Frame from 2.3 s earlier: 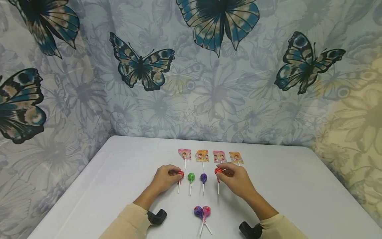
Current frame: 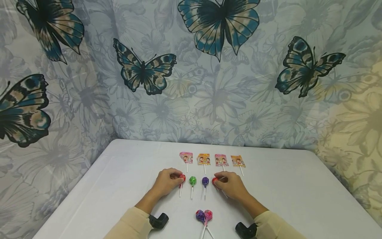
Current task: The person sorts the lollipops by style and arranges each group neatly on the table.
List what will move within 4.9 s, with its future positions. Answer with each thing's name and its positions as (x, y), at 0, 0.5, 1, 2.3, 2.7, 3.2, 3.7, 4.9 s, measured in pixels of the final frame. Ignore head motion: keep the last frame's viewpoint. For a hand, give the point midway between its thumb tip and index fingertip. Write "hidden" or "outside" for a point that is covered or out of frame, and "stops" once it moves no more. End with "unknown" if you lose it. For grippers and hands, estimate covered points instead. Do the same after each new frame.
right hand: (220, 181) (219, 181) (220, 180) (221, 192) (217, 200) (211, 209) (209, 217) (212, 208)

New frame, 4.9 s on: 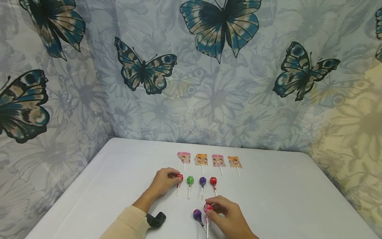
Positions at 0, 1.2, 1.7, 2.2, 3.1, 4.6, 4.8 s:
pink round lollipop: (208, 210) (227, 182) (229, 175) (228, 178) (225, 182) stops
right hand: (210, 207) (231, 180) (233, 173) (232, 176) (229, 180) (233, 176) (233, 174)

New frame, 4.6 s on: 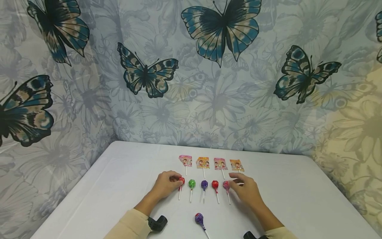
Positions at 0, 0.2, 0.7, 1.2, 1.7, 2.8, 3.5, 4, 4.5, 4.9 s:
purple round lollipop: (200, 220) (200, 220) (200, 220) (200, 220) (200, 220) (199, 219) (200, 218) (201, 215) (203, 208) (209, 201)
right hand: (235, 179) (235, 177) (230, 180) (223, 188) (210, 198) (199, 219) (201, 219) (202, 215) (205, 208) (211, 201)

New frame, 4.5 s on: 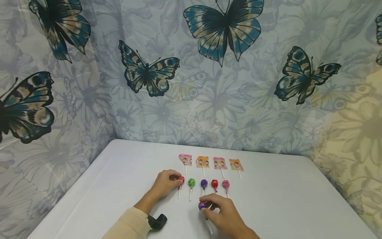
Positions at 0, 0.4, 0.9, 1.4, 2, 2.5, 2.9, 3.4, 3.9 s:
purple round lollipop: (203, 207) (209, 200) (220, 191) (234, 181) (239, 181) (238, 185) stops
right hand: (205, 206) (212, 200) (223, 188) (238, 178) (243, 178) (244, 182) stops

